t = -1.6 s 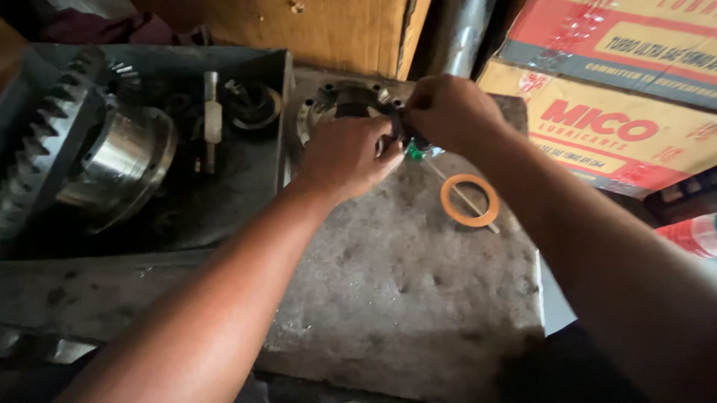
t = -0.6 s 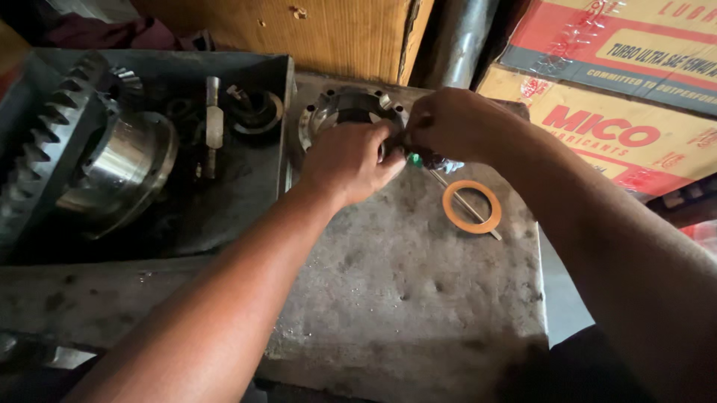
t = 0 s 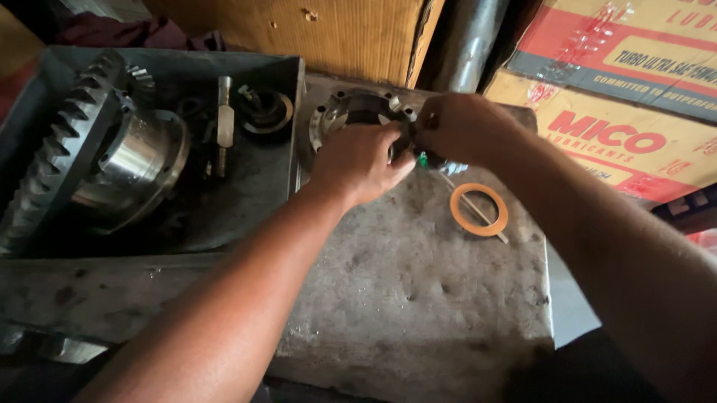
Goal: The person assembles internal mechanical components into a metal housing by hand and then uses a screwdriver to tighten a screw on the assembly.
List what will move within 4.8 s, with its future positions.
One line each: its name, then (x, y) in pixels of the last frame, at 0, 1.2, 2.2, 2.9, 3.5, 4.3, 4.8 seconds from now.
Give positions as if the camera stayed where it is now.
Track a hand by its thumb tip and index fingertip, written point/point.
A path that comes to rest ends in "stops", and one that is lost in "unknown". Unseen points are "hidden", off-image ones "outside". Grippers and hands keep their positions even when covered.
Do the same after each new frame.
round steel housing with bearing: (361, 125) (369, 137) stops
dark greasy rag with blue patch: (429, 152) (435, 144) (435, 144) (440, 154) (436, 148) (435, 144) (443, 145)
left hand: (415, 156)/(401, 142) (365, 113)/(347, 85) stops
right hand: (422, 139)/(427, 131) (421, 124)/(424, 120) (425, 130)/(424, 122) (424, 136)/(424, 131) (422, 129)/(426, 124) (422, 128)/(429, 110) (424, 129)/(418, 118)

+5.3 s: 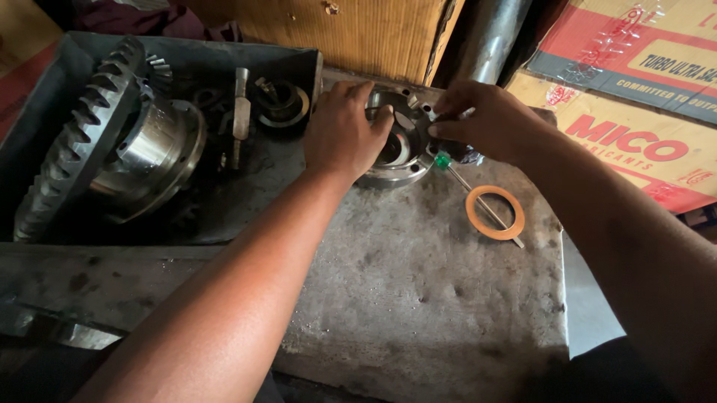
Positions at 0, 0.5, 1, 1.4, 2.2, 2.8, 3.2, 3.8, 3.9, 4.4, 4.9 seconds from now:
dark greasy rag with blue patch: (458, 147) (443, 127) (445, 146) (451, 150) (459, 162) (456, 138) (450, 154) (449, 169) (449, 169) (449, 165) (444, 132)
right hand: (433, 130)/(440, 111) (434, 112)/(444, 107) (439, 131)/(443, 123) (438, 130)/(442, 126) (439, 138)/(446, 143) (455, 110)/(464, 99) (447, 118)/(438, 126) (435, 147)/(433, 137) (434, 146)/(432, 136) (446, 125)/(438, 129) (434, 123)/(440, 93)

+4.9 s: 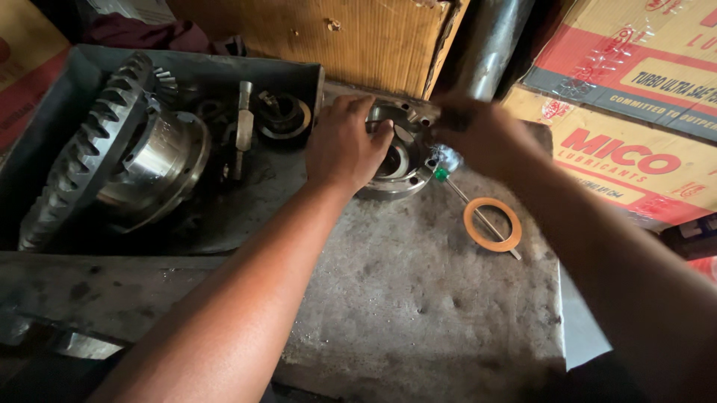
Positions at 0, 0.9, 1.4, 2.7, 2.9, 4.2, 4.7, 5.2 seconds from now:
right hand: (434, 137)/(440, 108) (437, 134)/(429, 127) (437, 142)/(433, 125) (436, 133)/(433, 131) (436, 134)/(435, 134) (441, 151)/(433, 133) (441, 142)/(431, 127) (438, 141)/(425, 123)

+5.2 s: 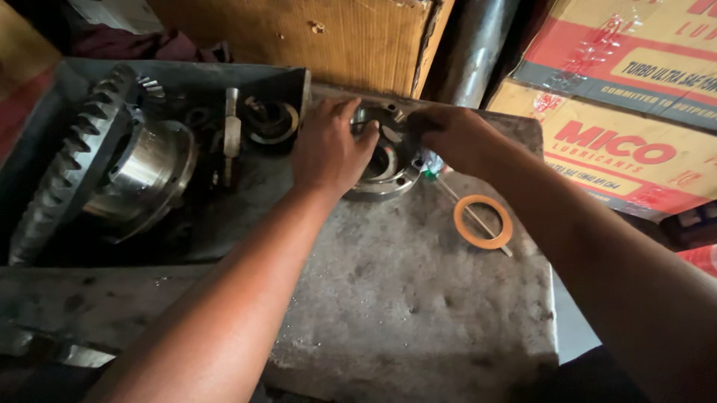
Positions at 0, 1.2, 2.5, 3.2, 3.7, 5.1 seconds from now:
dark greasy rag with blue patch: (423, 141) (420, 106) (411, 125) (425, 153) (423, 152) (408, 138)
right hand: (426, 139)/(414, 121) (415, 120)/(436, 85) (419, 126)/(432, 98) (428, 143)/(435, 143) (418, 145)/(428, 121) (415, 125)/(421, 116)

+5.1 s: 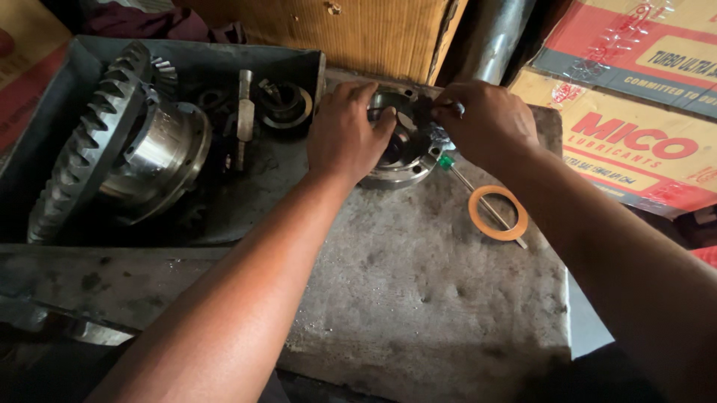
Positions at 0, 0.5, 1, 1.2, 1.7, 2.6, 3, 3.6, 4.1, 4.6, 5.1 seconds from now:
dark greasy rag with blue patch: (425, 127) (431, 137) (428, 137) (421, 133) (421, 130) (399, 85) (393, 101) (387, 97) (385, 97) (382, 91) (383, 98)
right hand: (432, 113)/(438, 104) (436, 122)/(441, 110) (433, 120)/(443, 103) (428, 111)/(438, 102) (429, 115)/(437, 94) (405, 69)/(409, 66) (408, 98)/(393, 91) (396, 104)/(377, 86) (391, 92)/(375, 78) (379, 82)/(372, 73) (389, 98)/(373, 93)

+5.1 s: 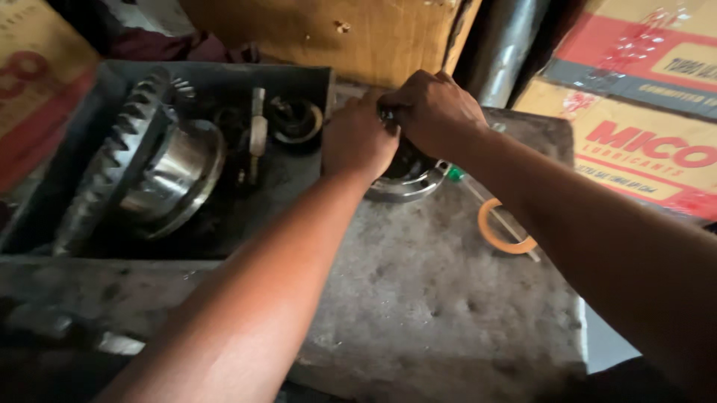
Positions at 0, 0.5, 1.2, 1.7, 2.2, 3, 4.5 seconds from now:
round steel housing with bearing: (398, 150) (396, 151) (401, 151) (404, 150) (423, 157) (427, 165) (417, 154)
dark greasy rag with blue patch: (393, 113) (397, 118) (429, 131) (493, 89) (481, 95) (458, 123) (436, 130)
left hand: (395, 116)/(379, 102) (394, 122)/(369, 87) (401, 119)/(381, 103) (433, 203)/(425, 177) (436, 145)/(420, 130) (443, 110)/(427, 135) (438, 88)/(408, 113)
right hand: (399, 114)/(384, 108) (407, 122)/(383, 103) (424, 127)/(422, 102) (512, 56)/(502, 61) (489, 85)/(481, 87) (468, 107)/(469, 92) (431, 126)/(437, 122)

